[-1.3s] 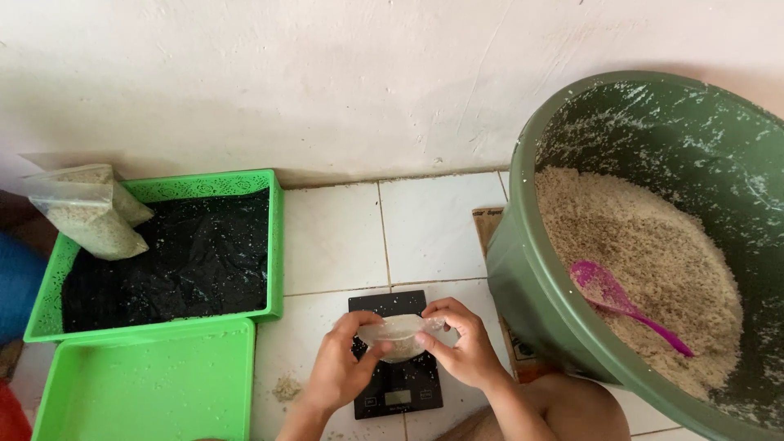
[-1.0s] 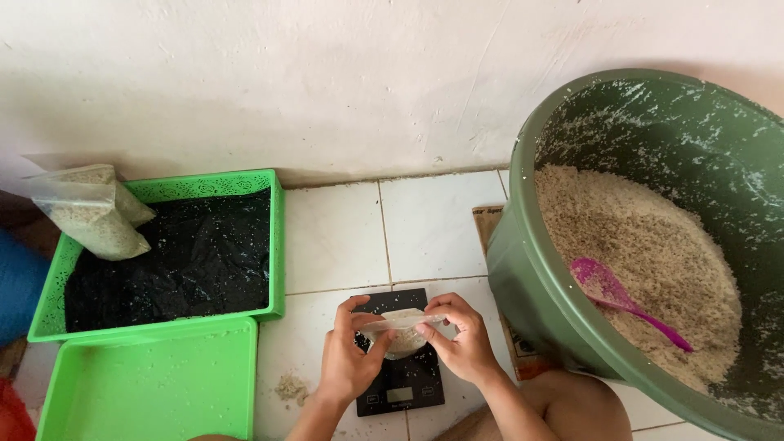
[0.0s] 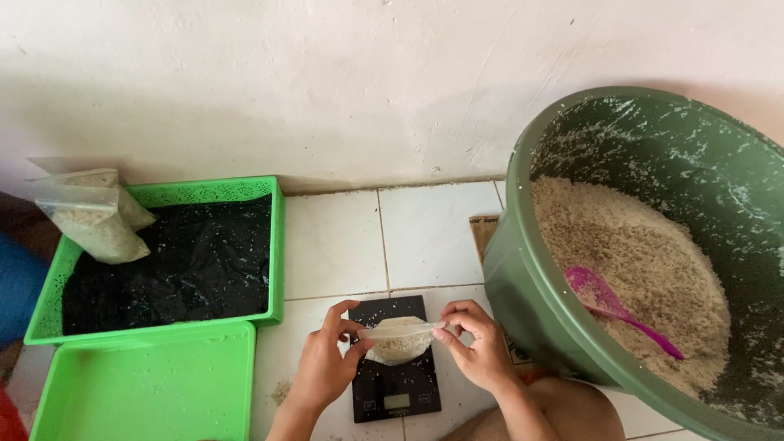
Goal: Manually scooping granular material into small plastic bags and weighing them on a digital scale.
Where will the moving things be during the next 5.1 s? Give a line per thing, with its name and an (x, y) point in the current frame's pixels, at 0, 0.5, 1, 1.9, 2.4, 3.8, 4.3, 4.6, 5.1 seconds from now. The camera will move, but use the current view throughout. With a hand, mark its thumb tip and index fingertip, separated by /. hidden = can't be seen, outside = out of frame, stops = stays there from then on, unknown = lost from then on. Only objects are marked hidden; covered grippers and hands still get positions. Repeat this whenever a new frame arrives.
magenta plastic scoop: (610, 305) (610, 305) (610, 305) (610, 305) (610, 305) (580, 270) (588, 270) (602, 257) (625, 240)
left hand: (367, 346)/(356, 305) (369, 362)/(361, 330) (369, 358)/(366, 331) (364, 357)/(361, 338) (368, 364)/(365, 335) unknown
right hand: (436, 334)/(439, 331) (428, 348)/(428, 348) (432, 342)/(435, 342) (437, 339)/(440, 339) (435, 354)/(433, 340) (627, 289)/(609, 279) (617, 272)/(641, 298) (630, 260)/(659, 290) (678, 267)/(660, 273)

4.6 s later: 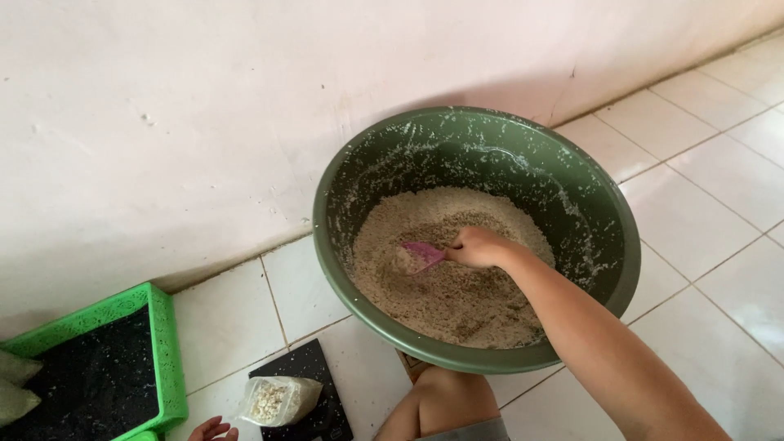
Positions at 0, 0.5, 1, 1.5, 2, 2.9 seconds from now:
magenta plastic scoop: (426, 255) (426, 238) (322, 337) (263, 405) (274, 396) (393, 345)
right hand: (446, 250)/(469, 267) (464, 246)/(462, 254) (370, 345)/(364, 348) (301, 399)/(293, 391) (308, 388)/(306, 373) (309, 417)/(290, 400)

